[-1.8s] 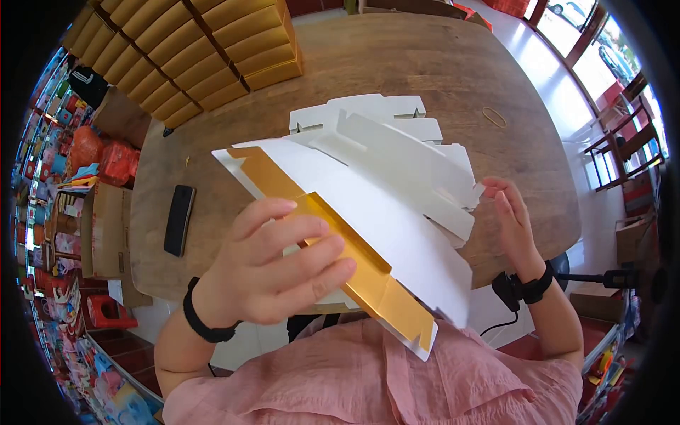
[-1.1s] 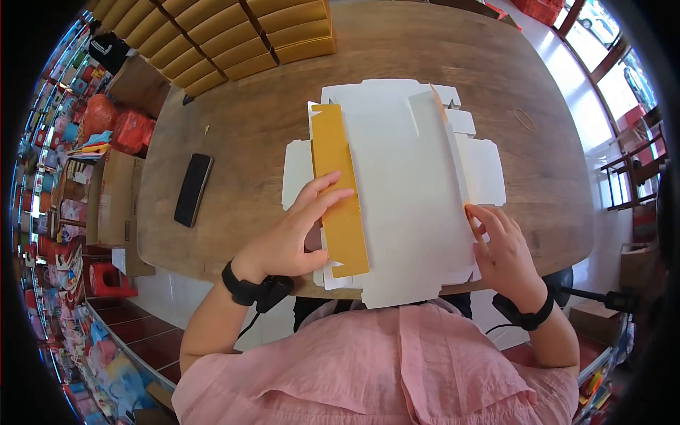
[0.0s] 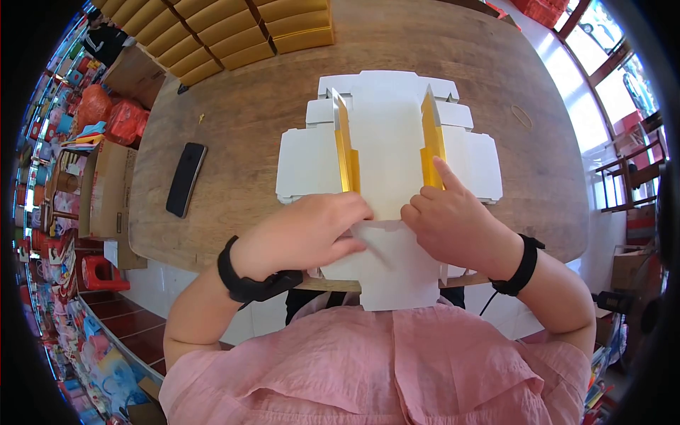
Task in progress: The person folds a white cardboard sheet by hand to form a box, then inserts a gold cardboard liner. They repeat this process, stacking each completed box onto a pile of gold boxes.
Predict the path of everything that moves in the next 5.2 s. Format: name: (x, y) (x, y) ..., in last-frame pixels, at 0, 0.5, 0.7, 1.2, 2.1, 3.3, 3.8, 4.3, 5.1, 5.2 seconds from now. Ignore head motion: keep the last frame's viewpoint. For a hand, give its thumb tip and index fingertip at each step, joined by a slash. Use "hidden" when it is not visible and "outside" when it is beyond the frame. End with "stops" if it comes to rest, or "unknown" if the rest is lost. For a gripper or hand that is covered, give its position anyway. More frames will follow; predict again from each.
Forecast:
white and gold cardboard box: (389, 178) (394, 180) (396, 183) (397, 190) (395, 186) (415, 165) (389, 182) (389, 180) (396, 184) (395, 184)
left hand: (363, 237)/(368, 225) (372, 228)/(375, 222) (369, 233)/(370, 228) (368, 236)/(363, 235) (378, 256)/(386, 228) (339, 195)/(370, 174) (324, 217)/(348, 193) (356, 206)/(353, 203) (367, 227)/(372, 216) (365, 234)/(374, 216)
right hand: (421, 221)/(425, 224) (436, 231)/(439, 222) (432, 243)/(429, 230) (441, 253)/(443, 255) (435, 231)/(442, 190) (430, 247)/(423, 220) (456, 213)/(443, 184) (431, 210)/(435, 205) (430, 222)/(436, 215) (429, 221)/(436, 215)

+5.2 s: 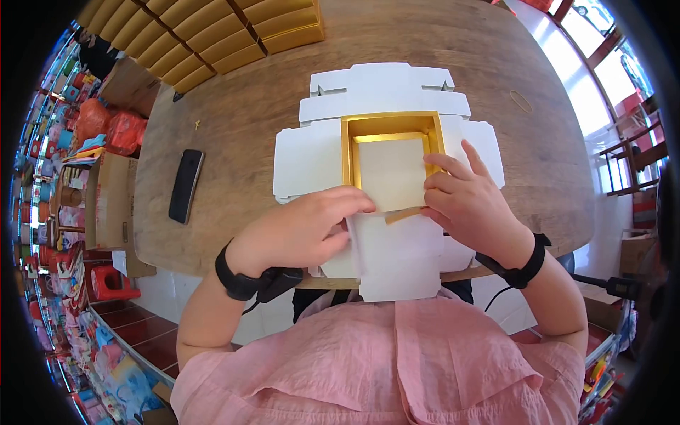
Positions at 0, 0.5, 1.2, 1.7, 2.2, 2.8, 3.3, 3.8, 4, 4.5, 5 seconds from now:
white and gold cardboard box: (391, 178) (392, 197) (390, 206) (390, 194) stops
left hand: (361, 231)/(370, 213) (365, 240)/(359, 238) (354, 266)/(363, 249) (372, 248)/(383, 211) (373, 254)/(381, 216) (369, 253)/(373, 213) (376, 253)/(374, 227) (386, 255)/(368, 243) (389, 255)/(366, 243) (392, 263)/(366, 241) (392, 264)/(367, 241)
right hand: (428, 214)/(435, 208) (431, 263)/(429, 256) (426, 252)/(437, 252) (428, 232)/(429, 185) (416, 253)/(426, 220) (407, 254)/(412, 206) (406, 254)/(422, 223) (414, 246)/(432, 246) (414, 247)/(432, 246) (414, 241)/(428, 245) (419, 240)/(423, 245)

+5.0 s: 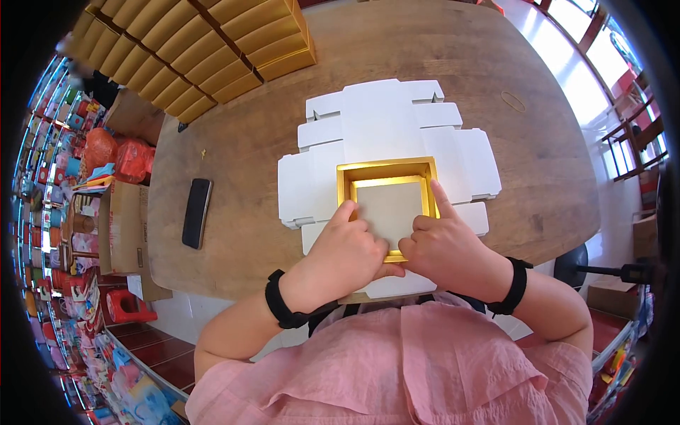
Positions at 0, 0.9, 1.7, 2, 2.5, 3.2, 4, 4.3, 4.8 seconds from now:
white and gold cardboard box: (388, 207) (381, 36) (363, 52) stops
white and gold cardboard box: (382, 140) (382, 140) (382, 140) (386, 190) (388, 185) (386, 171) stops
left hand: (394, 277)/(369, 256) (378, 58)/(374, 53) (387, 300)/(374, 274) (384, 292)/(367, 277) (377, 278)/(373, 252) (366, 222)/(358, 211) (368, 243)/(381, 222) (370, 245)/(382, 224) (372, 229)/(377, 216)
right hand: (418, 252)/(423, 257) (520, 228)/(521, 225) (514, 230)/(514, 226) (500, 240)/(497, 234) (440, 268)/(425, 244) (429, 225)/(442, 212) (435, 240)/(429, 225) (436, 241)/(429, 227) (430, 232)/(430, 219)

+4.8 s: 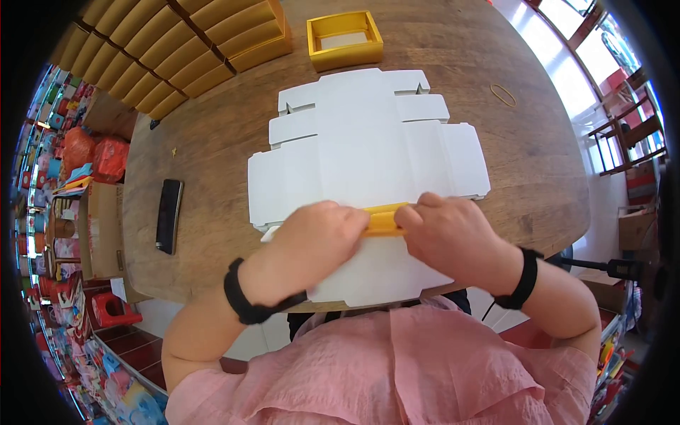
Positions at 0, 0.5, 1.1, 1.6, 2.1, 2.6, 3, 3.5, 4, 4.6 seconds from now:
white and gold cardboard box: (363, 165) (380, 152) (368, 144) (325, 166) (330, 152) (347, 171) (362, 154) (363, 164) stops
left hand: (349, 236)/(355, 221) (361, 206)/(371, 188) (300, 101)/(316, 85) (356, 259)/(358, 202) (361, 268)/(356, 199) (341, 262)/(341, 228) (351, 240)/(343, 229) (350, 218)/(342, 216) (349, 242)/(358, 224) (352, 247)/(363, 227)
right hand: (413, 237)/(414, 224) (396, 271)/(381, 251) (462, 217)/(438, 224) (425, 249)/(413, 244) (440, 153)/(440, 130) (456, 226)/(451, 167) (411, 233)/(396, 200) (408, 216)/(434, 211) (411, 236)/(410, 224) (419, 245)/(422, 242)

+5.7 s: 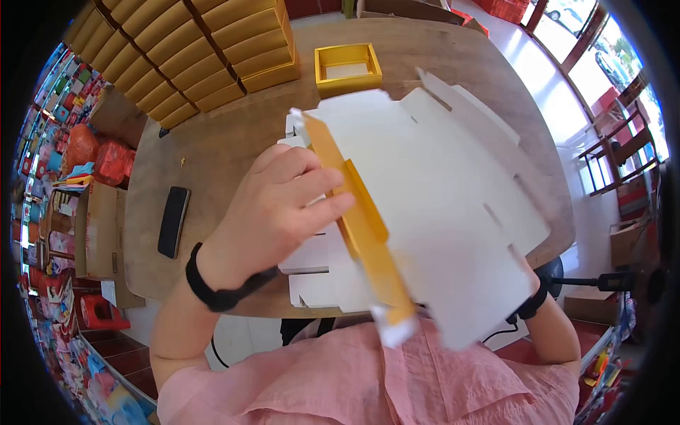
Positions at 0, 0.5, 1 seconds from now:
white and gold cardboard box: (430, 207) (377, 215) (368, 203)
left hand: (325, 209)/(343, 200) (300, 275)/(328, 217) (326, 260)/(336, 217)
right hand: (475, 246)/(469, 225) (448, 292)/(451, 214) (441, 255)/(432, 216)

